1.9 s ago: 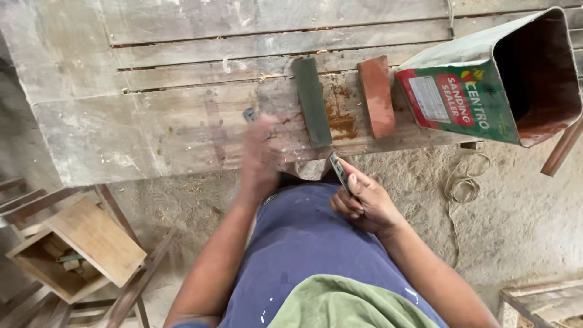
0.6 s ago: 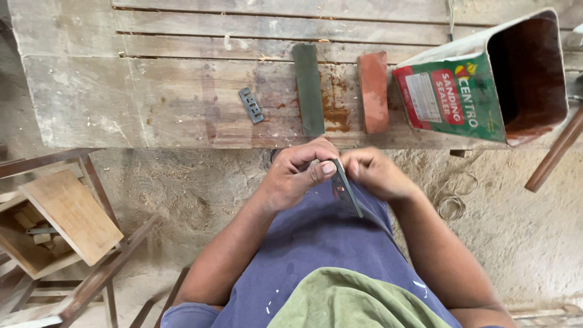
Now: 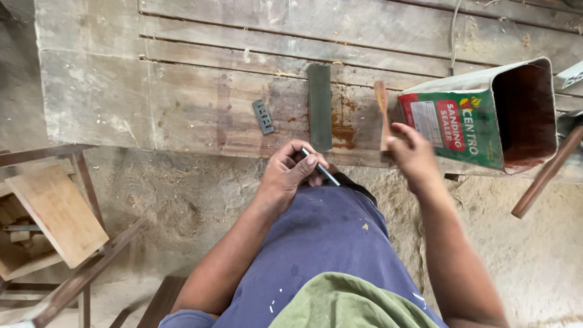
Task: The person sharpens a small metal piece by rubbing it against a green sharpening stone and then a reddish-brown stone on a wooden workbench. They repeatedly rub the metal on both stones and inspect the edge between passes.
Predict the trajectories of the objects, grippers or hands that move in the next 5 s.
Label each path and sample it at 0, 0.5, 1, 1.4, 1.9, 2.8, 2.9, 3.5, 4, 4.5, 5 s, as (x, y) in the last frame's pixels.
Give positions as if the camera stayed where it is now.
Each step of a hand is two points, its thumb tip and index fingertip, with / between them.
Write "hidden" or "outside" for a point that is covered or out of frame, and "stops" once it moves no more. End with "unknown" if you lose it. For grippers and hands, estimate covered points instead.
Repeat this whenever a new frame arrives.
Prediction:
small slotted metal blade: (322, 168) (315, 165) (320, 172) (337, 183) (357, 193) (382, 166) (386, 167) (370, 189) (357, 207) (358, 170) (359, 146)
green sharpening stone: (320, 107) (320, 107) (320, 107) (320, 107) (320, 107) (317, 101) (318, 101) (353, 133) (357, 134) (352, 124) (329, 121)
reddish-brown sharpening stone: (383, 117) (545, 155) hidden hidden hidden hidden hidden hidden hidden hidden hidden
left hand: (312, 157)/(312, 155) (305, 157)/(303, 152) (313, 164)/(310, 160) (333, 177)/(332, 175) (354, 187)/(355, 185) (317, 137)/(303, 117) (306, 133)/(306, 114) (321, 173)/(344, 151) (322, 174)/(349, 151) (326, 164)/(347, 143) (321, 158)/(316, 143)
right hand: (396, 145)/(399, 132) (553, 164)/(538, 166) (539, 118)/(533, 130) (368, 175)/(354, 180) (361, 191)/(350, 197) (382, 167)/(380, 172) (386, 169)/(384, 173) (375, 198)/(384, 190) (362, 220)/(381, 207) (365, 196)/(369, 186) (358, 144)/(358, 144)

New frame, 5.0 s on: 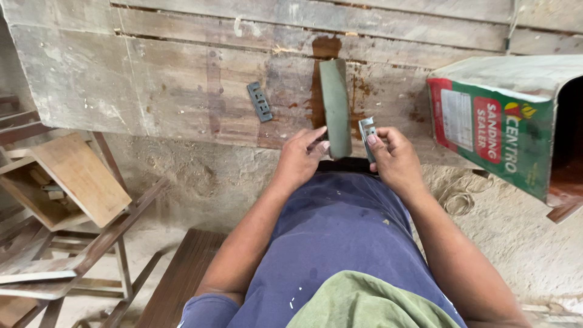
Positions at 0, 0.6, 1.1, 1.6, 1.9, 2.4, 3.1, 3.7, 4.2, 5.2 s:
small slotted metal blade: (369, 139) (346, 126) (347, 121) (359, 165) (402, 132) (412, 116) stops
small slotted metal blade: (260, 102) (260, 102) (260, 102) (260, 102) (260, 102) (261, 98) (388, 149) hidden hidden (344, 94)
green sharpening stone: (335, 108) (334, 106) (333, 104) (334, 107) (334, 102) (338, 111) (338, 111) (324, 107) (317, 109) (321, 104)
left hand: (326, 149)/(322, 130) (334, 137)/(322, 117) (333, 137)/(323, 117) (335, 136)/(324, 115) (352, 124)/(324, 95) (267, 107)/(247, 94) (358, 154)/(353, 143) (329, 129)/(310, 97) (320, 117)/(303, 91) (240, 91)/(232, 75)
right hand: (368, 137)/(369, 135) (343, 132)/(350, 108) (343, 121)/(346, 95) (361, 155)/(363, 133) (400, 133)/(410, 112) (379, 143)/(385, 119) (405, 150)/(399, 140) (534, 117)/(533, 116) (526, 115)/(538, 101) (351, 100)/(360, 84)

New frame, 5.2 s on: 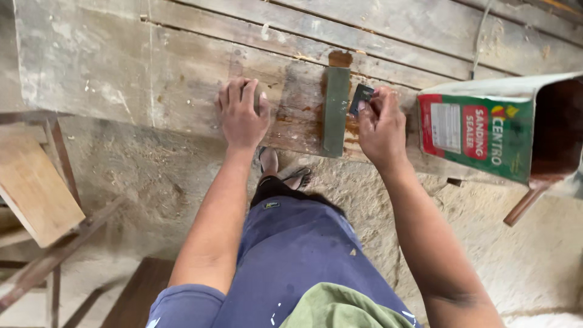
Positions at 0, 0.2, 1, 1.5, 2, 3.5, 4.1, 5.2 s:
small slotted metal blade: (361, 100) (350, 117) (343, 103) (342, 131) (345, 73) (342, 83) (338, 101) (339, 93)
right hand: (365, 106)/(374, 93) (349, 118)/(351, 101) (345, 117)/(352, 97) (343, 118)/(350, 97) (345, 97)/(348, 91) (340, 102)/(348, 84) (336, 112)/(343, 91) (338, 109)/(345, 87)

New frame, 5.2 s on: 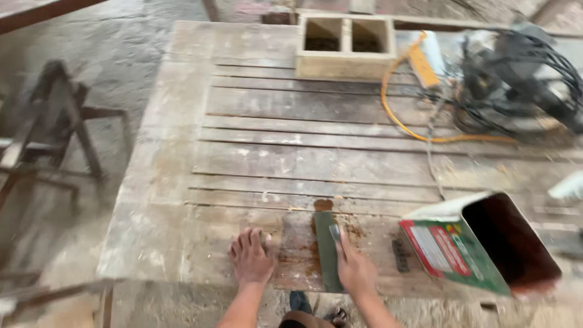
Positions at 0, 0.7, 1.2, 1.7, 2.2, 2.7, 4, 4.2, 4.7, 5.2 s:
small slotted metal blade: (335, 235) (340, 251) (328, 216) (335, 267) (330, 231) (328, 231) (331, 237) (334, 241) (337, 269) (328, 212)
right hand: (338, 249)/(339, 229) (340, 258)/(344, 238) (334, 239)/(337, 221) (334, 261)/(338, 240) (333, 245)/(335, 227) (332, 247)/(334, 229) (334, 247)/(337, 228) (336, 249)/(337, 230) (337, 263)/(339, 241) (336, 232)/(337, 215)

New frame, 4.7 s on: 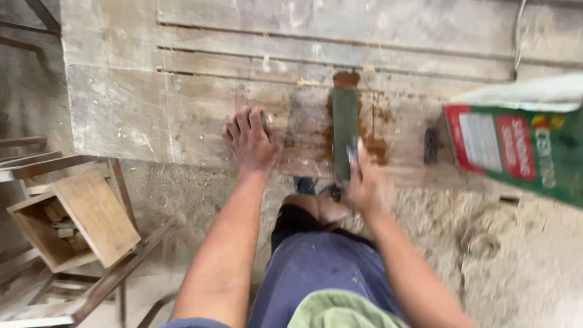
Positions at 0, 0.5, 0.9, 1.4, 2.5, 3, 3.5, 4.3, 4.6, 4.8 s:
small slotted metal blade: (353, 155) (350, 83) (351, 83) (353, 136) (348, 116) (350, 155) (346, 89) (348, 90) (348, 98) (352, 152)
right hand: (353, 148)/(360, 123) (356, 111)/(362, 88) (355, 111)/(364, 89) (354, 142)/(357, 121) (353, 136)/(357, 114) (350, 134)/(353, 111) (351, 114)/(354, 95) (350, 119)/(355, 98) (353, 118)/(358, 97) (352, 150)/(358, 126)

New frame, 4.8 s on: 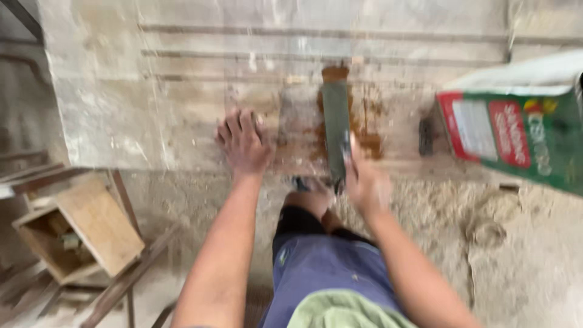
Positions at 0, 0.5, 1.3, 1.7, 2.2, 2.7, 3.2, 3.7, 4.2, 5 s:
small slotted metal blade: (346, 148) (341, 106) (469, 249) (389, 265) (406, 272) (468, 267) (392, 199) (326, 161) (327, 173) (285, 147)
left hand: (260, 123)/(251, 111) (259, 121)/(251, 110) (303, 231)/(302, 221) (373, 251)/(386, 226) (403, 252)/(405, 244) (464, 244)/(459, 234) (375, 180)/(379, 176) (301, 156)/(305, 149) (305, 166)/(309, 157) (279, 135)/(273, 130)
right hand: (346, 145)/(351, 121) (341, 117)/(345, 93) (466, 249)/(455, 255) (402, 261)/(395, 283) (442, 271)/(392, 290) (498, 262)/(454, 293) (555, 169)/(526, 173) (535, 112)/(545, 112) (545, 125)/(541, 125) outside

